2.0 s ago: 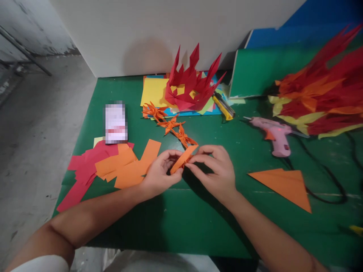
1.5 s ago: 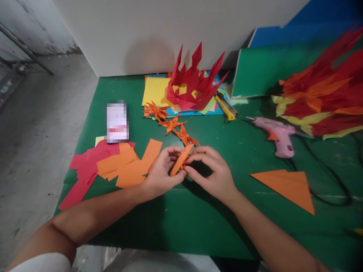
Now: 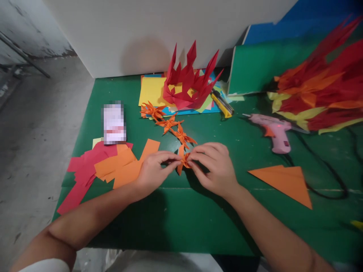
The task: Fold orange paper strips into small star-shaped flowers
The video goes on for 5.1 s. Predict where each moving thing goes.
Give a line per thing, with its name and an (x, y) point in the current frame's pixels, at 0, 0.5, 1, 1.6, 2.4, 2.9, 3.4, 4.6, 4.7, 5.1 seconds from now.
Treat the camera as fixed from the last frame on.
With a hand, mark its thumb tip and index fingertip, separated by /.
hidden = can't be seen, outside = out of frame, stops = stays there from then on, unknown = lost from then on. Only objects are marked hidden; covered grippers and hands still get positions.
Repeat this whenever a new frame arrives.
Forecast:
orange paper star flower: (183, 160) (184, 158) (184, 160) (181, 164) (181, 165) (181, 165) (182, 165) (181, 171) stops
left hand: (180, 161)/(182, 160) (179, 161)/(180, 156) (179, 160)/(181, 160) (176, 163)/(177, 163) (175, 168)/(176, 162) (176, 167)/(176, 164) (178, 164)/(176, 165) (177, 167)/(176, 171) stops
right hand: (190, 160)/(189, 160) (191, 156)/(189, 158) (190, 157)/(189, 160) (187, 159)/(185, 161) (186, 162)/(185, 165) (187, 163)/(185, 165) (188, 162)/(186, 166) (183, 168)/(187, 172) stops

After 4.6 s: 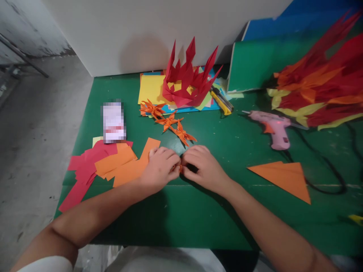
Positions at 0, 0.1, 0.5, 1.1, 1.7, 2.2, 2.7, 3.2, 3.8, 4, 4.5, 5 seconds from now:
orange paper star flower: (181, 168) (182, 169) (181, 169) (182, 166) (197, 131) (191, 126) stops
folded orange paper sheet: (286, 178) (286, 178) (286, 178) (286, 178) (286, 178) (286, 178) (286, 198) (190, 162) (193, 161) (187, 157) (186, 161) (184, 156)
left hand: (177, 164)/(176, 168) (178, 164)/(177, 168) (177, 166)/(178, 168) (179, 162)/(179, 165) (178, 162)/(182, 159) (180, 164)/(182, 159) (180, 164)/(178, 154) (177, 160)/(181, 150) (185, 161)/(184, 154) (180, 154)/(179, 153) (180, 155)/(179, 153) (176, 152)/(174, 138)
right hand: (183, 165)/(187, 169) (184, 165)/(187, 169) (185, 165)/(186, 169) (185, 161)/(186, 164) (208, 138)/(208, 129) (251, 155)/(259, 145) (257, 168)/(266, 156) (203, 159)/(196, 160) (191, 174)/(182, 176) (191, 174)/(179, 174) (199, 174)/(186, 157) (207, 154)/(193, 143)

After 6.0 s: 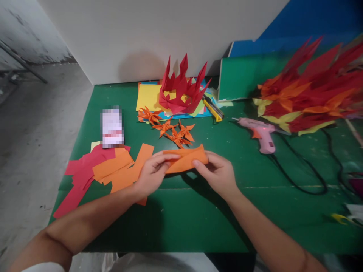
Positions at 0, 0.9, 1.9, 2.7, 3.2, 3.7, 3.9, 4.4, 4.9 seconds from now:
folded orange paper sheet: (185, 160) (187, 165) (184, 164) (184, 165) (182, 166) (178, 169) stops
left hand: (171, 160)/(180, 158) (179, 166)/(181, 164) (181, 165)/(180, 161) (179, 164)/(180, 159) (178, 162)/(176, 159) (174, 164)/(178, 167) (174, 166)/(177, 168) (174, 163)/(177, 167) (175, 163)/(177, 166)
right hand: (194, 161)/(198, 169) (193, 160)/(200, 168) (182, 165)/(180, 161) (183, 163)/(179, 160) (181, 164)/(180, 160) (186, 163)/(194, 169) (186, 164)/(196, 167) (172, 179)/(185, 180) (191, 159)/(207, 163)

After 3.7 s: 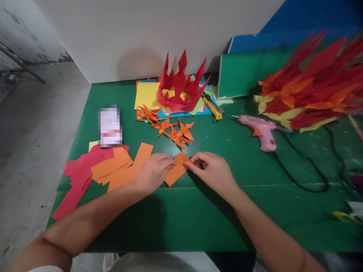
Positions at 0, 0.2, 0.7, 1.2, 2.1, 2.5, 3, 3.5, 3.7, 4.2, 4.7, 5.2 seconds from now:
folded orange paper sheet: (178, 168) (178, 168) (177, 168) (178, 168) (180, 162) (178, 156) (181, 159) (181, 157) stops
left hand: (173, 163)/(177, 167) (174, 165)/(177, 167) (174, 163)/(176, 166) (174, 162)/(176, 165) (177, 167)/(175, 158) (164, 163)/(172, 167) (178, 172)/(178, 170) (178, 167)/(176, 169) (177, 165)/(175, 168) (177, 165)/(175, 168) (174, 163)/(173, 166) (173, 164)/(174, 166)
right hand: (186, 162)/(194, 168) (185, 163)/(196, 166) (171, 178)/(185, 180) (190, 158)/(207, 161) (197, 156)/(194, 158) (196, 161)/(191, 162) (191, 171)/(188, 172) (191, 165)/(187, 167) (190, 164)/(188, 167) (189, 164)/(191, 168) (187, 161)/(191, 166) (187, 161)/(192, 165)

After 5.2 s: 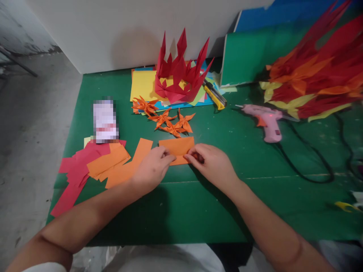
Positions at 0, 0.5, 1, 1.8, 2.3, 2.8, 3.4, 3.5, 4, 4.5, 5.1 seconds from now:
folded orange paper sheet: (178, 150) (178, 151) (178, 151) (178, 151) (179, 151) (182, 157) (182, 161) stops
left hand: (172, 159)/(173, 161) (172, 163)/(173, 163) (173, 171)/(180, 161) (166, 174)/(169, 168) (168, 167)/(171, 169) (176, 172)/(182, 166) (172, 171)/(178, 168) (172, 171)/(176, 169) (175, 170)/(177, 167) (174, 172)/(178, 167) (173, 173)/(180, 163)
right hand: (186, 155)/(192, 159) (186, 154)/(192, 158) (187, 155)/(192, 157) (189, 155)/(202, 151) (194, 156)/(196, 138) (192, 151)/(189, 144) (192, 157)/(186, 160) (192, 158)/(187, 160) (192, 163)/(190, 164) stops

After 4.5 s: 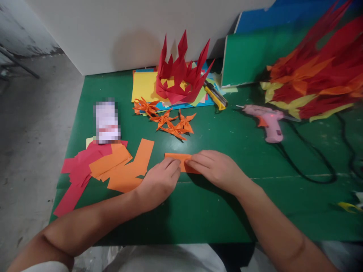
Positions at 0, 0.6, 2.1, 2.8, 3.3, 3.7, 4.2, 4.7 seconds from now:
folded orange paper sheet: (183, 163) (183, 163) (183, 163) (186, 163) (186, 163) (186, 154) (180, 163) (180, 158)
left hand: (175, 172)/(179, 167) (174, 173)/(181, 164) (196, 202)/(184, 166) (184, 176)/(182, 165) (176, 165)/(178, 159) (177, 157)/(177, 155) (180, 158)/(180, 150) (177, 172)/(186, 159)
right hand: (193, 164)/(189, 165) (193, 164)/(189, 165) (185, 160)/(168, 155) (204, 155)/(193, 154) (191, 161)/(183, 156) (194, 156)/(188, 157) (191, 161)/(179, 162) (185, 163)/(188, 168)

